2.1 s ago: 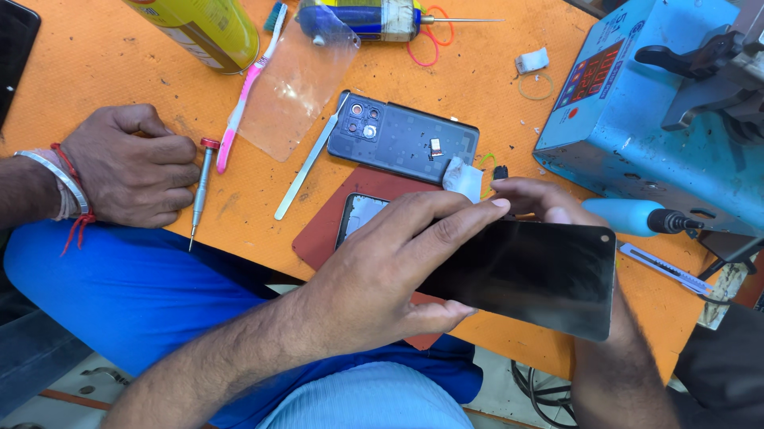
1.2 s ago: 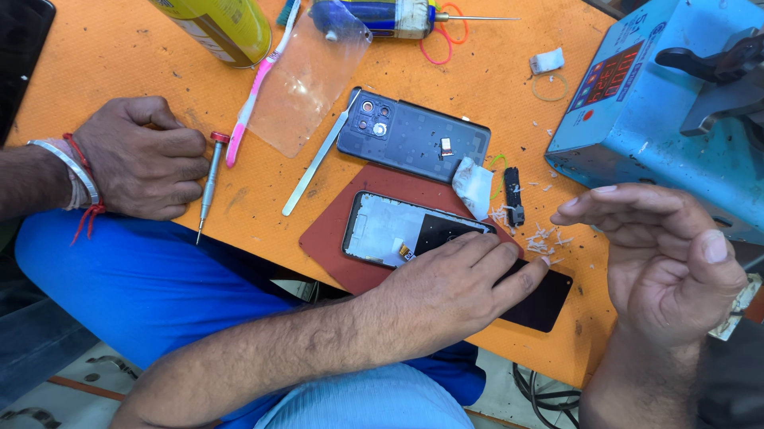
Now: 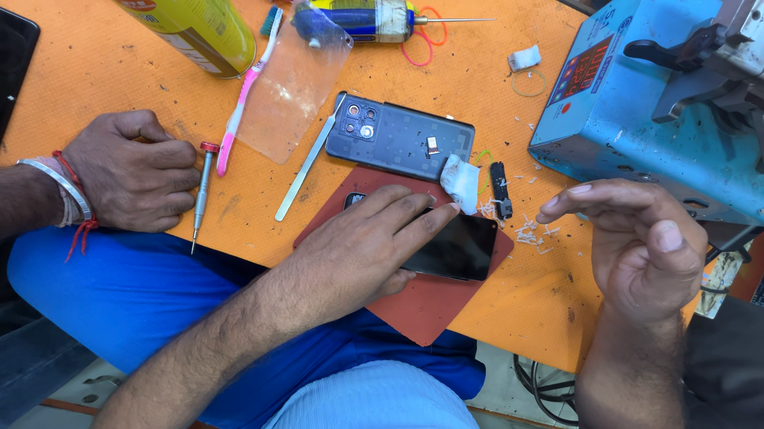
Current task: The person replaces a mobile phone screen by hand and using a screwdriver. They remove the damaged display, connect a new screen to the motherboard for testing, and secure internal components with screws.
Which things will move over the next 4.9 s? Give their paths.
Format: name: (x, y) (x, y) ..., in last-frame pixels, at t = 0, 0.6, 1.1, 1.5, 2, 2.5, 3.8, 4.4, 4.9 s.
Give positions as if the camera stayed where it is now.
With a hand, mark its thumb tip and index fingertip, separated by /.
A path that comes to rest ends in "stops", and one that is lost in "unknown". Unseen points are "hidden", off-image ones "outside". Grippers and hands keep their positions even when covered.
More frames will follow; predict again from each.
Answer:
black replacement phone screen: (432, 242) (429, 242) (432, 244) (431, 257) (423, 265) (439, 235) (427, 258) (419, 263) (419, 261)
opened phone body: (424, 238) (430, 242) (433, 245) (431, 258) (421, 268) (444, 241) (435, 260) (426, 266) (427, 263)
black multi-head charging cable: hidden hidden hidden hidden hidden hidden (742, 289) (733, 298) (720, 306)
left hand: (408, 287)/(452, 205) (402, 285)/(447, 208) (398, 282)/(439, 205) (414, 301)/(421, 224) (377, 311)/(408, 255) (418, 288)/(462, 271) (385, 289)/(439, 213) (386, 295)/(438, 227) (391, 297)/(437, 224)
right hand: (670, 225)/(587, 204) (639, 234)/(568, 208) (468, 293)/(459, 206) (469, 284)/(458, 211) (486, 221)/(490, 193) (538, 272)/(546, 258) (718, 262)/(727, 264) (723, 264)/(736, 271) (706, 296)/(711, 297)

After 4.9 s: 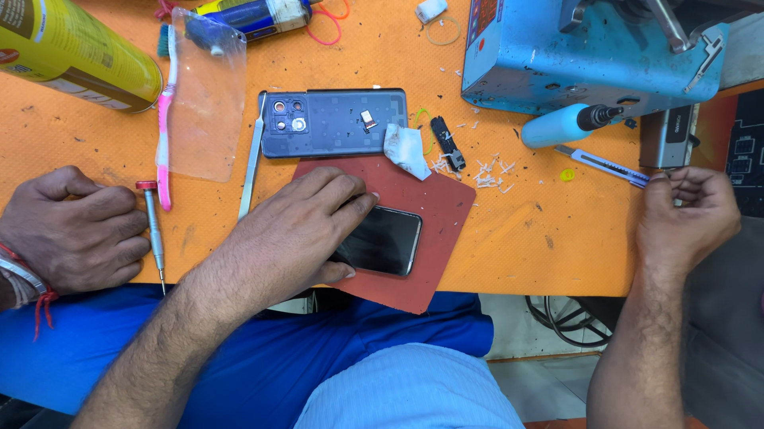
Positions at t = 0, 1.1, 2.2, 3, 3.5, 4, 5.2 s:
black replacement phone screen: (362, 236) (372, 243) (382, 229) (315, 237) (294, 234) (292, 232) (294, 240)
opened phone body: (358, 236) (378, 244) (378, 228) (314, 239) (293, 237) (291, 235) (297, 238)
black multi-head charging cable: (683, 191) (595, 217) (582, 199) (535, 207) stops
left hand: (346, 279)/(368, 195) (361, 281)/(385, 195) (359, 272)/(383, 193) (252, 254)/(233, 206) (250, 243)/(250, 205) (253, 237)/(255, 203) (277, 280)/(270, 189)
right hand: (666, 185)/(669, 185) (462, 272)/(474, 252) (446, 248)/(453, 210) (320, 280)/(307, 197) (298, 273)/(281, 191) (295, 272)/(277, 195) (290, 276)/(275, 199)

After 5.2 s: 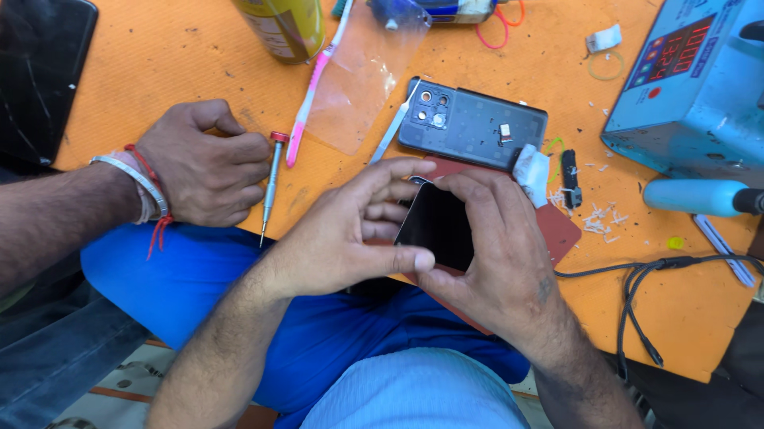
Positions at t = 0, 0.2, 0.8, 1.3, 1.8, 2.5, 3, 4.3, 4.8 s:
black replacement phone screen: (444, 229) (454, 236) (469, 265) (476, 259) (484, 252) (475, 243) (444, 224) (454, 240) (455, 224)
black multi-head charging cable: (666, 263) (666, 263) (666, 263) (666, 263) (666, 263) (666, 263) (679, 272) stops
left hand: (420, 264)/(429, 169) (442, 286)/(457, 178) (529, 234)/(536, 153) (606, 226)/(610, 219) (395, 195)/(414, 146) (477, 299)/(496, 202) (444, 285)/(468, 191) (456, 298)/(482, 210) (458, 286)/(480, 195)
right hand: (419, 261)/(445, 183) (425, 277)/(458, 190) (433, 273)/(452, 212) (431, 287)/(451, 232) (446, 290)/(491, 203) (502, 311)/(575, 195) (549, 270)/(568, 249) (557, 277)/(569, 268) (554, 280)/(569, 267)

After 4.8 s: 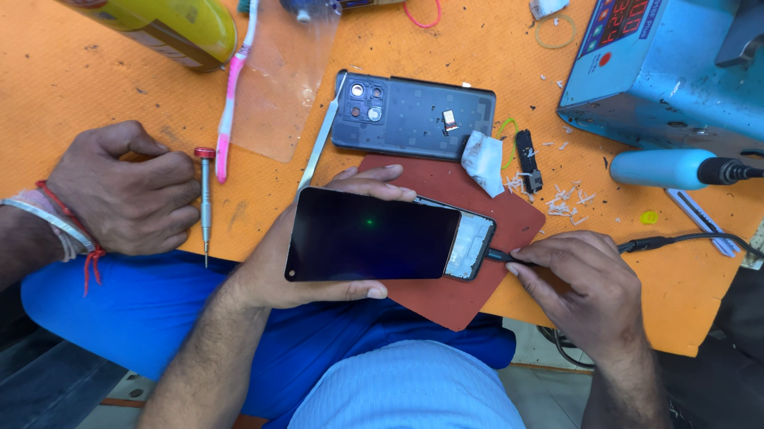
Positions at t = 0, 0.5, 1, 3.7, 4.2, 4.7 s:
black replacement phone screen: (372, 236) (372, 233) (373, 234) (539, 254) stops
left hand: (388, 299)/(402, 199) (381, 302)/(394, 201) (376, 300)/(392, 211) (450, 99)/(454, 20) unknown
right hand: (513, 270)/(526, 255) (492, 265)/(503, 248) (470, 224)/(479, 208) outside/(762, 315) outside/(763, 317) (556, 290)/(577, 287)

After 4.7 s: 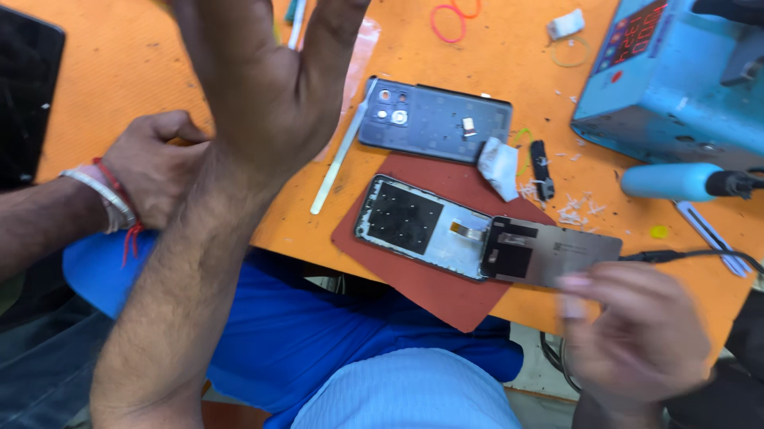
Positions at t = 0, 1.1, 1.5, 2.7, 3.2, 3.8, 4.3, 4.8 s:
blue and yellow rotary tool with metal rod: hidden (324, 331) (338, 346) (320, 358) (315, 368) (311, 365) (314, 360) (314, 345)
right hand: (567, 280)/(588, 277) (413, 271)/(428, 245) (407, 271)/(417, 249) (387, 265)/(409, 245) (352, 258)/(362, 243) (348, 252)/(363, 244) stops

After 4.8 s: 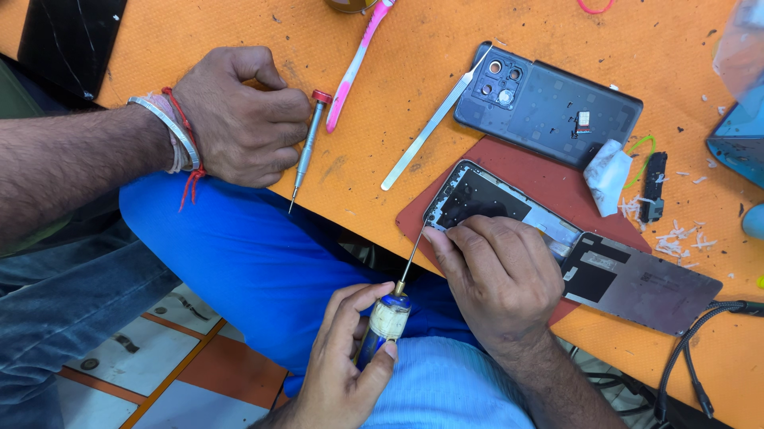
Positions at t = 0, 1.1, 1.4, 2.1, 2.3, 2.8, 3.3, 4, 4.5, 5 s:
blue and yellow rotary tool with metal rod: (382, 331) (352, 333) (368, 330) (353, 295) (346, 286) (344, 306) (351, 309) (352, 302) (363, 285) (363, 280)
left hand: (386, 346)/(385, 286) (367, 357)/(371, 292) (382, 384)/(413, 331) (355, 323)/(400, 282) (347, 314)/(377, 253) (349, 328)/(364, 261) (360, 330)/(365, 263) (361, 318)/(364, 259) (365, 300)/(375, 245) (367, 296)/(375, 241)
right hand: (430, 232)/(455, 233) (455, 252)/(475, 241) (495, 321)/(496, 301) (667, 320)/(685, 312) (697, 265)/(716, 248) (433, 249)/(442, 221) (418, 255)/(426, 219) (416, 259)/(433, 214) (407, 270)/(444, 205) (403, 272)/(442, 204)

